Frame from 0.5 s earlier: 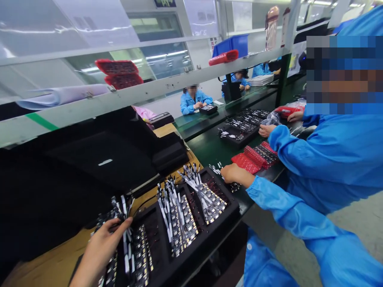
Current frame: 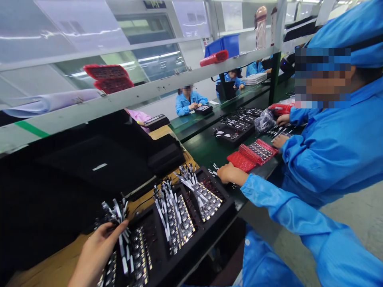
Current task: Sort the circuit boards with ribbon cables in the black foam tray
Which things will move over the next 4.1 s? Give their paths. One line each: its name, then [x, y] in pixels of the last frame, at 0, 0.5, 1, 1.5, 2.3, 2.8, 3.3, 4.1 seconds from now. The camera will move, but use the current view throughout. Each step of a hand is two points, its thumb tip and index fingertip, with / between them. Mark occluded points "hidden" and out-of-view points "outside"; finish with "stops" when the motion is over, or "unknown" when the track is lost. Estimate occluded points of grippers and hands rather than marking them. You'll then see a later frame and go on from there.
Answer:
bunch of circuit boards with ribbon cables: [132, 249] [130, 251] [128, 254] [129, 254] [129, 254] [131, 253] [117, 257] outside
small bunch of circuit boards with ribbon cables: [220, 175] [222, 175] [224, 175] [224, 175] [225, 178] [224, 164] [223, 149] [136, 223]

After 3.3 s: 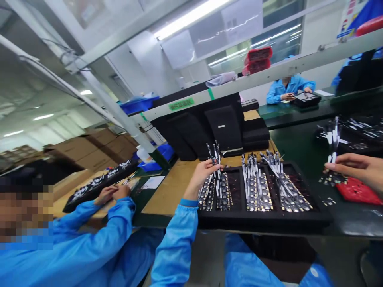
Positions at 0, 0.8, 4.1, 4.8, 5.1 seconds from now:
bunch of circuit boards with ribbon cables: [220, 183] [197, 177] hidden [198, 179] [195, 183]
small bunch of circuit boards with ribbon cables: [332, 155] [228, 172] [225, 193] stops
circuit board with ribbon cable: hidden hidden [322, 193] [245, 157] [227, 187]
left hand: [218, 166]/[219, 164] [194, 160]/[194, 155] unknown
right hand: [327, 179]/[313, 175] [218, 186]/[215, 183] [332, 209]/[321, 207] [245, 168]/[243, 165] [228, 194]/[224, 193]

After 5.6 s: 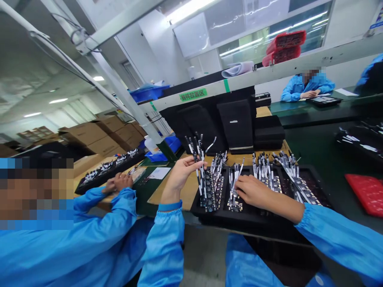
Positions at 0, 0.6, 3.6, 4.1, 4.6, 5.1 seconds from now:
bunch of circuit boards with ribbon cables: [205, 180] [213, 183] [215, 182] [231, 166] [270, 168] [274, 175]
left hand: [203, 163]/[204, 160] [215, 164]/[215, 160] [210, 175]/[206, 173] [228, 160]/[225, 156] [267, 164]/[263, 159] [265, 162]/[268, 168]
right hand: [238, 190]/[238, 194] [247, 184]/[244, 187] unknown

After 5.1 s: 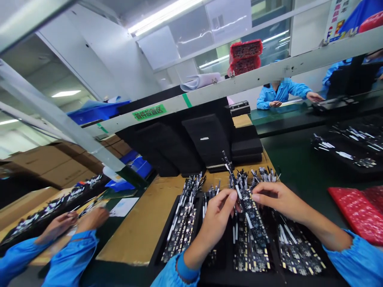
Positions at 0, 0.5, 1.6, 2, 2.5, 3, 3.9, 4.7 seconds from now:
bunch of circuit boards with ribbon cables: [250, 210] [251, 210] [250, 210] [252, 212] [253, 212] [254, 215] [253, 214] [255, 218]
left hand: [236, 195]/[241, 202] [238, 198]/[243, 200] [235, 195]/[243, 201] [238, 198]/[243, 200] [240, 201]/[245, 202] [241, 200]/[245, 205] [242, 203]/[243, 205] [243, 205]/[244, 210]
right hand: [249, 209]/[252, 203] [248, 204]/[252, 203] [248, 208]/[254, 204] [248, 210]/[254, 204] [251, 214]/[255, 207] [252, 214]/[259, 208] [250, 209]/[256, 206] [253, 217]/[258, 211]

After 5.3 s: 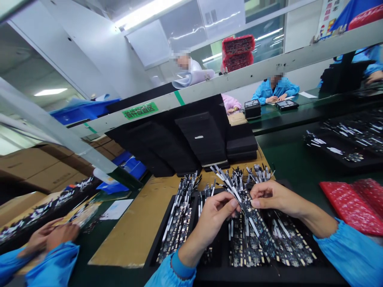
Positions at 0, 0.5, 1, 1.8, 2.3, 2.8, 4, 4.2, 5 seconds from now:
bunch of circuit boards with ribbon cables: [251, 215] [246, 207] [247, 207] [251, 213] [268, 212] [269, 214] [248, 212] stops
left hand: [239, 203]/[240, 207] [237, 200]/[238, 202] [239, 201]/[240, 204] [241, 203]/[242, 208] [233, 206]/[233, 209] [198, 229]/[197, 233] [240, 209]/[241, 211] [242, 211]/[243, 209] [241, 211]/[242, 214]
right hand: [249, 215]/[254, 207] [243, 201]/[245, 196] [244, 200]/[248, 196] [247, 204]/[254, 201] [257, 192]/[260, 190] [266, 202]/[259, 183] [245, 202]/[248, 197] stops

